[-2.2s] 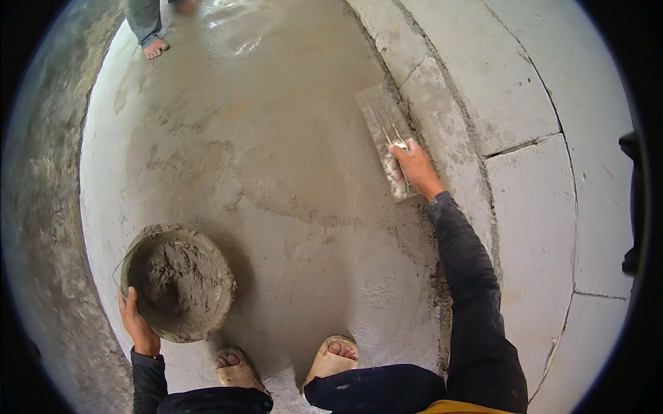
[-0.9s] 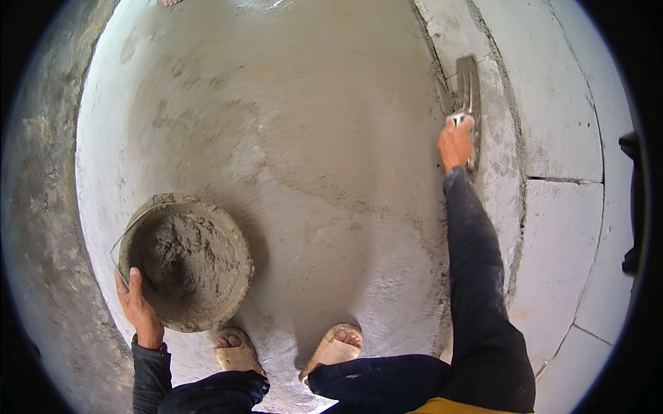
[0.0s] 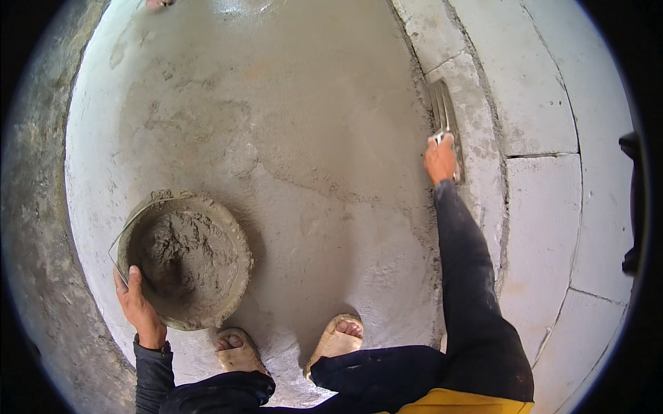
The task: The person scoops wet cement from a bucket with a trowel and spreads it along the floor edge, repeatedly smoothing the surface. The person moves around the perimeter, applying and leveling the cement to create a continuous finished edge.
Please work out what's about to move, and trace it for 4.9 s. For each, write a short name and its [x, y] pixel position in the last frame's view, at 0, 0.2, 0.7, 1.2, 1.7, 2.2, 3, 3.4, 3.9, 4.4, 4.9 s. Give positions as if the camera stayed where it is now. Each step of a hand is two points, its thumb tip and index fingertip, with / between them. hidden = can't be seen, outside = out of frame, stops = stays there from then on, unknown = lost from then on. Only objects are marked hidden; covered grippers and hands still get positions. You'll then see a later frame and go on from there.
cement-coated bucket: [184, 260] [188, 262] [188, 271] [195, 255] [184, 253] [180, 257] [180, 262] [177, 263] [185, 261] [199, 241] [194, 233]
flat metal trowel with white handle: [446, 130] [449, 153] [235, 286] [246, 281] [429, 230] [447, 171] [446, 151] [441, 104] [434, 93] [353, 195] [280, 274]
left hand: [129, 269]/[121, 259] [134, 267]/[131, 251] [146, 270]/[143, 244] [152, 258]/[149, 236] [120, 265]/[119, 253] [117, 270]/[117, 257] [118, 279]/[116, 270] [117, 281]/[114, 273] [122, 277]/[118, 266] [140, 247]/[135, 231] [148, 229]/[152, 206]
right hand: [433, 139]/[443, 140] [440, 171]/[451, 169] [246, 298]/[264, 273] [265, 297]/[280, 279] [438, 206]/[425, 217] [433, 184]/[442, 180] [435, 163]/[443, 162] [427, 109]/[437, 109] [421, 98]/[432, 99] [369, 224]/[376, 211] [287, 281]/[307, 268]

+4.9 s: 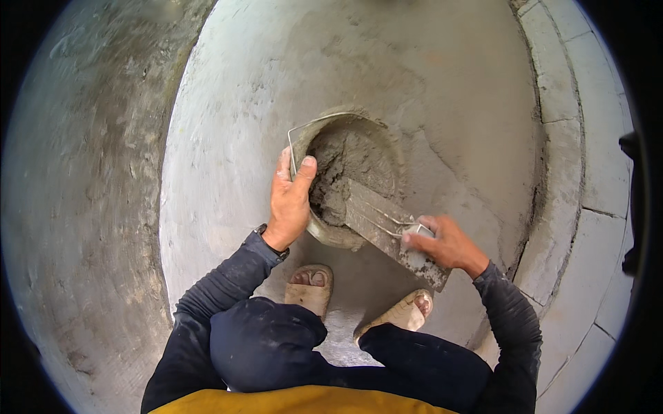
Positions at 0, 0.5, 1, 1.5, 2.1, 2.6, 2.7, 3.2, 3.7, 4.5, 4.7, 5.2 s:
cement-coated bucket: [348, 176] [290, 198] [253, 210] [244, 216] [241, 223] [242, 226] [240, 224] stops
flat metal trowel with white handle: [397, 234] [421, 236] [522, 150] [528, 134] [531, 104] [511, 124] [511, 123] [508, 124] [499, 108] [519, 110] [507, 105] [506, 103]
left hand: [310, 158]/[308, 141] [235, 188]/[239, 183] [208, 200]/[211, 201] [201, 207]/[205, 208] [203, 212]/[199, 211] [199, 213]/[198, 214] [200, 212]/[200, 214] [195, 210]/[198, 219] [205, 213]/[202, 213] [201, 213]/[205, 217] [203, 210]/[206, 214] [204, 209]/[206, 212]
right hand: [405, 240]/[416, 237] [431, 254]/[427, 250] [538, 147]/[528, 151] [517, 139]/[524, 141] [518, 104]/[526, 107] [517, 124]/[521, 137] [517, 120]/[522, 130] [518, 122]/[510, 129] [509, 105]/[501, 116] [525, 109]/[527, 120] [514, 99]/[520, 113] [511, 98]/[507, 112]

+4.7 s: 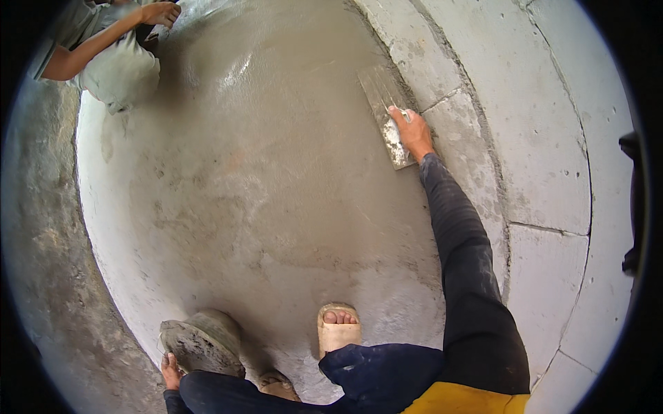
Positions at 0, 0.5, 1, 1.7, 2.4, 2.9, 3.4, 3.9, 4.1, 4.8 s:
flat metal trowel with white handle: [390, 117] [387, 115] [390, 119] [425, 89] [355, 147] [406, 173] [411, 186] [411, 170] [384, 174] [421, 238]
right hand: [393, 109]/[411, 112] [389, 109]/[394, 122] [401, 108]/[397, 123] [408, 103]/[421, 104] [349, 138]/[367, 131] [399, 173]/[410, 183] [412, 189]/[427, 188] [414, 167]/[429, 171] [397, 173]/[410, 177] [425, 237]/[435, 239]

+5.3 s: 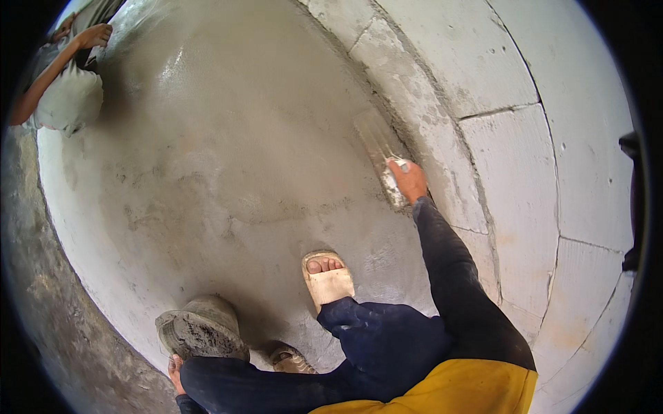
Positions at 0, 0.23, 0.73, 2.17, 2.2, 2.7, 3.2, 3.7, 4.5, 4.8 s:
flat metal trowel with white handle: [385, 160] [349, 192] [243, 301] [406, 207] [411, 201] [424, 167] [421, 125] [388, 164] [365, 176] [364, 176]
left hand: [172, 354]/[180, 361] [171, 352]/[179, 355] [177, 339]/[177, 325] [165, 346]/[171, 330] stops
right hand: [387, 165]/[397, 171] [357, 199]/[367, 199] [265, 327]/[271, 307] [414, 217]/[415, 217] [411, 217]/[415, 214] [409, 182]/[422, 172] [407, 138]/[421, 134] [396, 166]/[403, 162] [378, 163]/[384, 176] [366, 164]/[373, 179]

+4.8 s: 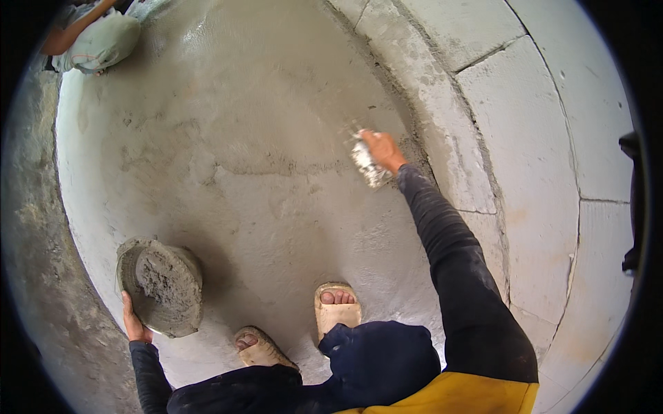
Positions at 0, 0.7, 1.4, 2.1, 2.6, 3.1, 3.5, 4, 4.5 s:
cement-coated bucket: [160, 287] [173, 283] [168, 275] [160, 278] stops
flat metal trowel with white handle: [363, 148] [215, 242] [349, 294] [448, 216] [448, 154] [441, 185] [439, 183] [386, 177] [396, 192]
left hand: [122, 293]/[136, 283] [140, 287]/[140, 269] [125, 293]/[135, 279] [126, 295]/[137, 284] stops
right hand: [365, 135]/[372, 153] [218, 273]/[233, 253] [368, 286]/[364, 283] [434, 229]/[449, 223] [432, 169]/[451, 164] [425, 200]/[441, 192] [434, 201]/[447, 194] [401, 168]/[403, 174] [404, 180]/[404, 191]

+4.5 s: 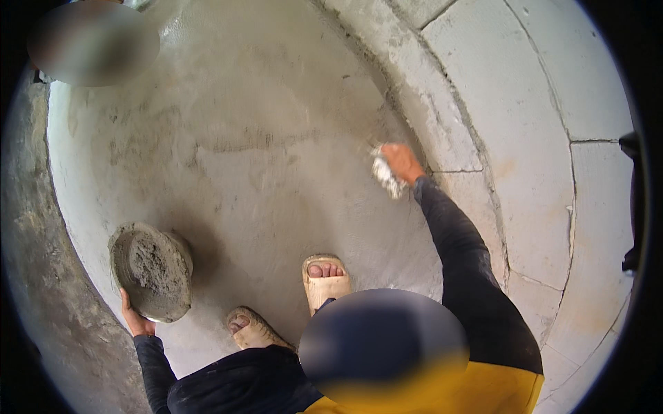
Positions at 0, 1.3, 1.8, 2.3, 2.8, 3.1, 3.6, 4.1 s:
cement-coated bucket: [151, 271] [153, 275] [154, 277] [157, 282] [158, 274] [167, 259] [164, 271] [175, 257]
flat metal trowel with white handle: [379, 160] [357, 123] [350, 105] [329, 92] [242, 193] [248, 172] [225, 259] [236, 280]
left hand: [121, 288]/[133, 277] [122, 291]/[134, 280] [123, 292]/[135, 281] [124, 295]/[135, 284] [123, 290]/[133, 277] [127, 284]/[133, 273] [140, 274]/[134, 253] [138, 276]/[137, 258]
right hand: [386, 147]/[388, 159] [359, 106]/[369, 121] [357, 89]/[360, 105] [329, 68]/[335, 87] [245, 191]/[265, 193] [270, 202]/[286, 190] [222, 266]/[245, 258] [237, 280]/[253, 285]

